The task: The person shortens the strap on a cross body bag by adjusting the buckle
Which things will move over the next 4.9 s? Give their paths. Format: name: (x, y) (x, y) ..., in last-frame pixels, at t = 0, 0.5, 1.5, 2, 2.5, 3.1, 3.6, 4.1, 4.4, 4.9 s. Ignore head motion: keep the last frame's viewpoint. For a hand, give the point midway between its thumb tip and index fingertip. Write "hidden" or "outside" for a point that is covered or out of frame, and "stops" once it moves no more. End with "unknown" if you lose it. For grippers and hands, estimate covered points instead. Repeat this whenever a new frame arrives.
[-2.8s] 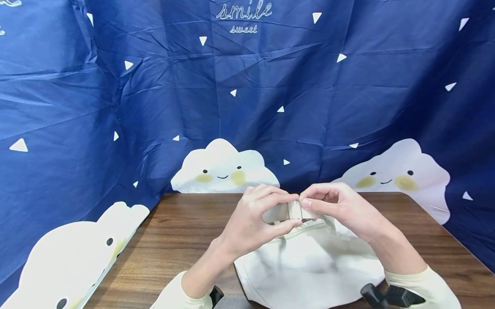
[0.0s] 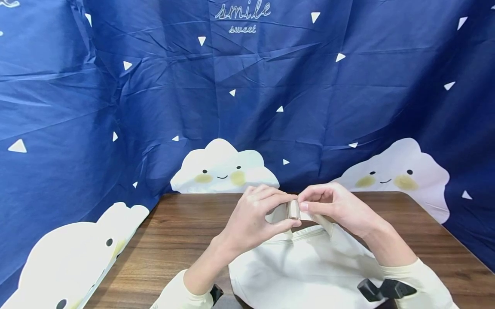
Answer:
cream crossbody bag: (304, 264) (302, 267) (296, 267) (294, 269) (297, 269) stops
left hand: (303, 211) (299, 208) (299, 210) (302, 209) (289, 205) (295, 201) (303, 205) (303, 211) (305, 214) (298, 208)
right hand: (305, 208) (306, 205) (302, 208) (311, 205) (325, 196) (324, 191) (310, 206) (310, 211) (308, 214) (311, 208)

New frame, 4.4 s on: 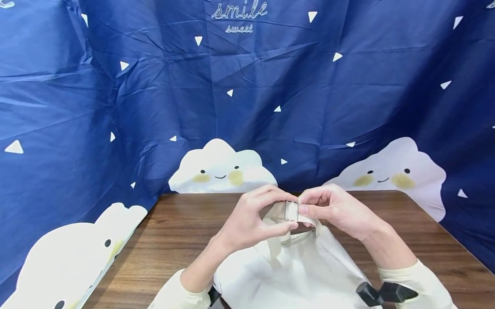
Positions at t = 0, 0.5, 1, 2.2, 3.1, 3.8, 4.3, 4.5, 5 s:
cream crossbody bag: (293, 266) (293, 265) (297, 265) (294, 266) (292, 265) (291, 265) (289, 265) (287, 263) (286, 260)
left hand: (301, 213) (295, 207) (297, 209) (297, 201) (297, 202) (294, 199) (299, 207) (295, 202) (292, 196)
right hand: (305, 213) (307, 207) (307, 206) (302, 203) (303, 208) (303, 210) (300, 209) (295, 209) (297, 197)

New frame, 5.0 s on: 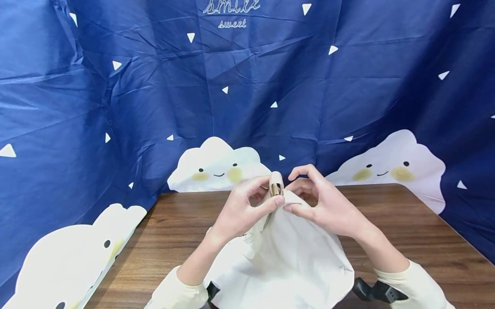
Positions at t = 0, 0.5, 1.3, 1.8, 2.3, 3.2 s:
cream crossbody bag: (282, 257) (282, 256) (285, 255) (295, 249) (298, 252) (306, 246)
left hand: (287, 193) (289, 199) (286, 199) (280, 204) (293, 189) (194, 151)
right hand: (293, 194) (289, 197) (299, 193) (320, 180) (317, 182) (342, 166)

